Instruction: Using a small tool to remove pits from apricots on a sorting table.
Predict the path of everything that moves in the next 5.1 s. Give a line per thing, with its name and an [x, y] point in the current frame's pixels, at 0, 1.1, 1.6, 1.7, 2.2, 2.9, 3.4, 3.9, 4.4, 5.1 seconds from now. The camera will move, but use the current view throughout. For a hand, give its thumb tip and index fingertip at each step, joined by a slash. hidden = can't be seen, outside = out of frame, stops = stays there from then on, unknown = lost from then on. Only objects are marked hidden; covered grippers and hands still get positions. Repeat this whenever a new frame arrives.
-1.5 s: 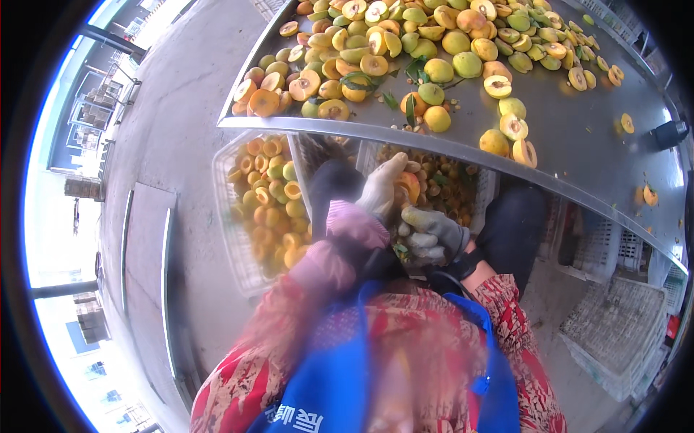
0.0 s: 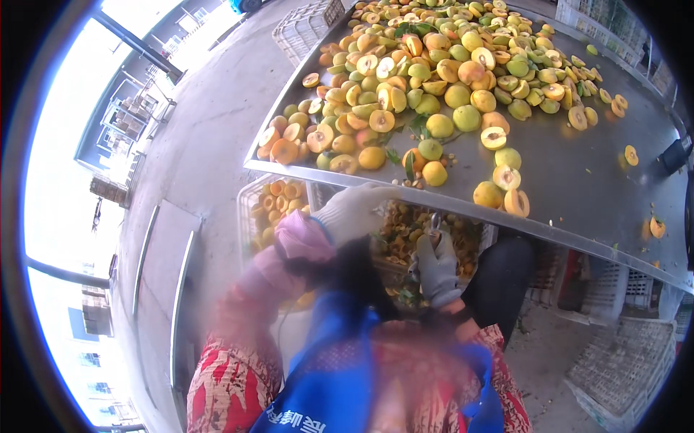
small metal pitting tool: [436, 225] [393, 239] [395, 250] [392, 248] [401, 251] [404, 239] [403, 240] [403, 241] [397, 239] [398, 245]
golden apricot half: [372, 158] [386, 229] [394, 230] [393, 230] [398, 238] hidden hidden hidden hidden hidden
pale yellow apricot half: [506, 178] [506, 178] [506, 178] [506, 178] [506, 178] [506, 178] [503, 176] [391, 227] stops
yellow-green apricot half: [507, 159] [507, 159] [507, 159] [507, 159] [507, 159] [507, 159] [529, 162] stops
left hand: [384, 210]/[397, 194] [376, 210]/[389, 209] [379, 206]/[393, 214] [381, 205]/[394, 213] [401, 209]/[415, 223] [334, 184]/[328, 175] [504, 184]/[503, 165] [383, 210]/[389, 200] [378, 211]/[392, 209] [382, 201]/[391, 202]
right hand: [423, 238]/[425, 236] [389, 253]/[395, 254] [392, 252]/[397, 253] [391, 250]/[393, 258] [404, 259]/[401, 275] [401, 251]/[401, 252] [393, 269]/[398, 266] [397, 252]/[402, 254] [391, 252]/[401, 249] [385, 257]/[392, 249]

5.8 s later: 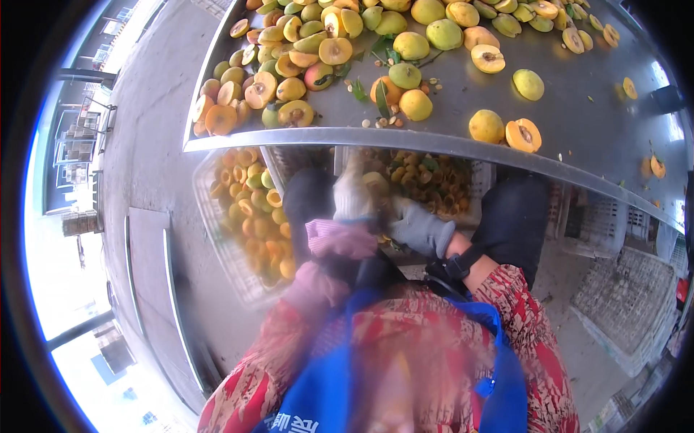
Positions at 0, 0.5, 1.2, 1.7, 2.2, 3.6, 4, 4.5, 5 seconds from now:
pale yellow apricot half: [375, 182] [343, 184] [291, 190] hidden hidden hidden hidden hidden hidden
yellow apricot half: [488, 58] [488, 58] [488, 58] [488, 58] [447, 65] [376, 179] [384, 176] [378, 178] [380, 180]
left hand: [354, 149]/[369, 153] [381, 164]/[386, 173] [260, 153]/[286, 151] [445, 64]/[435, 58] [454, 70]/[439, 52] [365, 163]/[377, 154] [358, 147]/[375, 148] [359, 154]/[375, 152] [361, 154]/[371, 152]
right hand: [375, 213]/[374, 214] [388, 233]/[402, 241] [390, 217]/[392, 219] [378, 218]/[386, 211] [390, 206]/[392, 213] [384, 208]/[388, 201] [385, 211]/[382, 203] [372, 207]/[369, 203] [369, 224]/[374, 214]

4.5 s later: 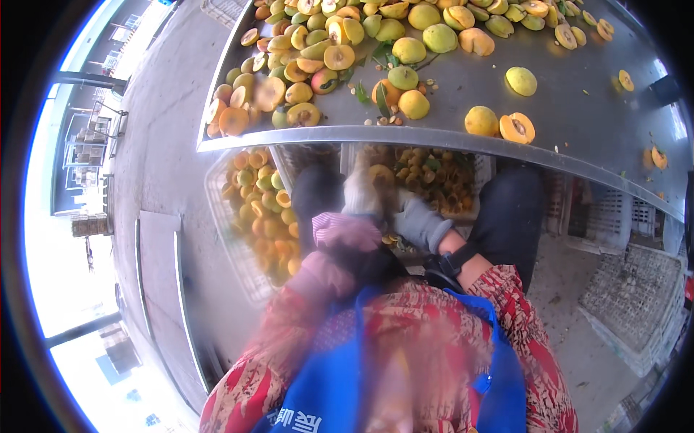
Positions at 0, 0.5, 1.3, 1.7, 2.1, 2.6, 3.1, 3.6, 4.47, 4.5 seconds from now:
small metal pitting tool: hidden hidden [395, 210] [398, 222] [401, 196] [401, 187] [401, 177] [378, 183] hidden hidden
yellow apricot half: [381, 176] [382, 178] [391, 190] [393, 199] hidden hidden hidden hidden hidden hidden
yellow-orange apricot half: [481, 121] [481, 121] [481, 121] [481, 121] [481, 121] [481, 120] [408, 78] [367, 172] [376, 178] [382, 177]
left hand: [362, 153]/[378, 152] [364, 153]/[374, 152] [386, 155]/[398, 173] [386, 160]/[405, 178] [261, 166]/[247, 164] [482, 117]/[485, 109] [399, 63]/[419, 72] [345, 156]/[363, 151] [359, 148]/[371, 151] [362, 144]/[373, 149]
right hand: [375, 203]/[373, 200] [372, 221]/[378, 211] [395, 229]/[408, 233] [399, 238]/[406, 243] [398, 213]/[400, 203] [386, 210]/[388, 202] [398, 201]/[397, 199] [379, 204]/[384, 199] [376, 211]/[374, 208] [376, 212]/[372, 211]

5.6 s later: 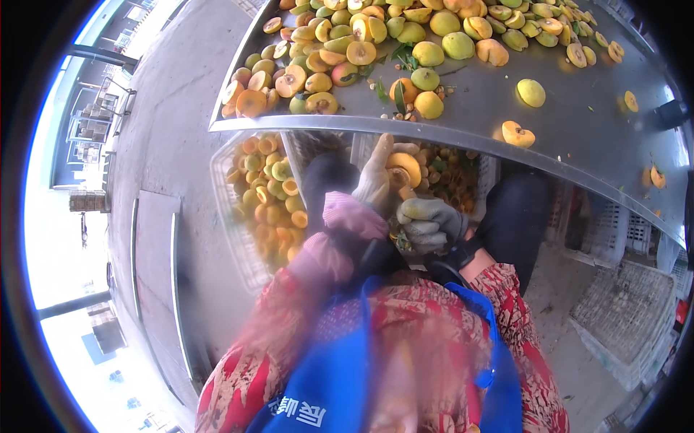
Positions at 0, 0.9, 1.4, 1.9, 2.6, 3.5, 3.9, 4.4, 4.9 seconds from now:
small metal pitting tool: [406, 192] [407, 176] [407, 168] [399, 178] [396, 179] [396, 186] hidden hidden hidden
orange apricot half: [517, 134] [517, 128] [389, 147] [391, 165] [391, 168] [393, 170] [391, 174] [395, 178] [398, 188]
left hand: [389, 137]/[411, 148] [522, 139]/[506, 111] [386, 141]/[382, 125] [375, 152]/[384, 148] [372, 142]/[383, 143] [377, 142]/[383, 138] [381, 147]/[386, 152] [388, 153]/[396, 162] [397, 165]/[404, 172]
right hand: [409, 206]/[413, 222] [390, 221]/[387, 211] [404, 192]/[405, 189] [396, 191]/[402, 190] [390, 186]/[397, 186] [390, 191]/[389, 191] [393, 211]/[391, 214] [394, 213]/[404, 224] [402, 224]/[408, 232]

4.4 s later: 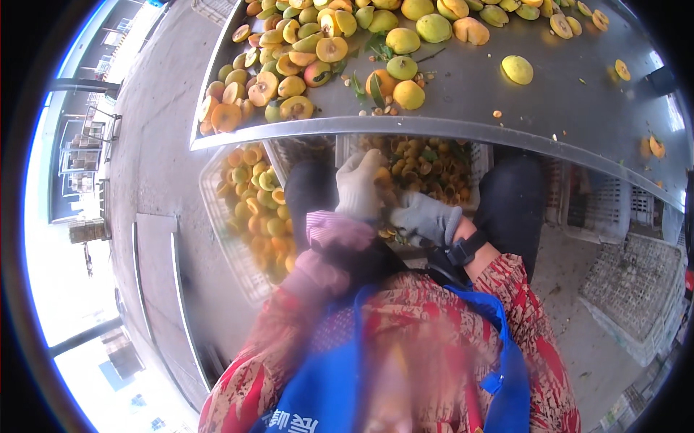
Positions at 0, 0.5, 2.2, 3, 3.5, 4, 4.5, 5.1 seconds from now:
small metal pitting tool: hidden hidden [423, 157] [420, 171] [389, 166] [398, 171] [395, 184] [391, 179]
deep orange apricot piece: [381, 84] [381, 84] [354, 154] hidden hidden hidden hidden hidden
yellow apricot half: [409, 95] [409, 95] [409, 95] [409, 73] [382, 166] [390, 159] [387, 166] [384, 167]
left hand: [372, 151]/[382, 158] [381, 162]/[390, 169] [334, 135]/[352, 124] [402, 71]/[410, 70] [372, 168]/[377, 152] [378, 156]/[391, 159] [376, 161]/[386, 158] [367, 145]/[380, 144]
right hand: [385, 213]/[395, 224] [393, 224]/[400, 232] [410, 180]/[410, 179] [410, 183]/[409, 177] [384, 188]/[384, 184] [389, 187]/[393, 177] [391, 195]/[398, 188] [384, 189]/[389, 186]

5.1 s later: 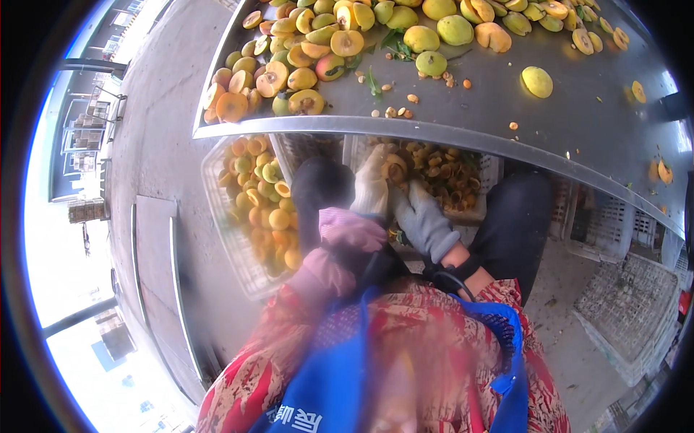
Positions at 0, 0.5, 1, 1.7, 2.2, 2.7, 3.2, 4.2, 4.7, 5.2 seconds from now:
small metal pitting tool: [399, 182] [403, 195] [408, 212] [408, 182] [397, 187] [387, 192] [392, 188] [426, 178] [396, 186] [408, 173]
apricot half with brown pit: [347, 42] [347, 42] [347, 42] [347, 42] [365, 43] [454, 77] stops
golden apricot half: hidden hidden hidden hidden hidden hidden hidden [330, 44] [330, 44] [364, 47]
left hand: [377, 145]/[391, 144] [371, 136]/[385, 141] [383, 137]/[407, 155] [281, 105]/[263, 96] [345, 63]/[345, 33] [398, 10]/outside [468, 41]/[455, 22] [311, 117]/[317, 110] [320, 51]/[307, 38] [374, 54]/[360, 43]
right hand: [392, 192]/[397, 189] [392, 194]/[387, 208] [410, 196]/[403, 228] [405, 195]/[407, 201] [388, 227]/[390, 201] [391, 216]/[395, 212] [397, 214]/[399, 205] [417, 195]/[413, 198] [394, 200]/[397, 204] [409, 190]/[405, 191]

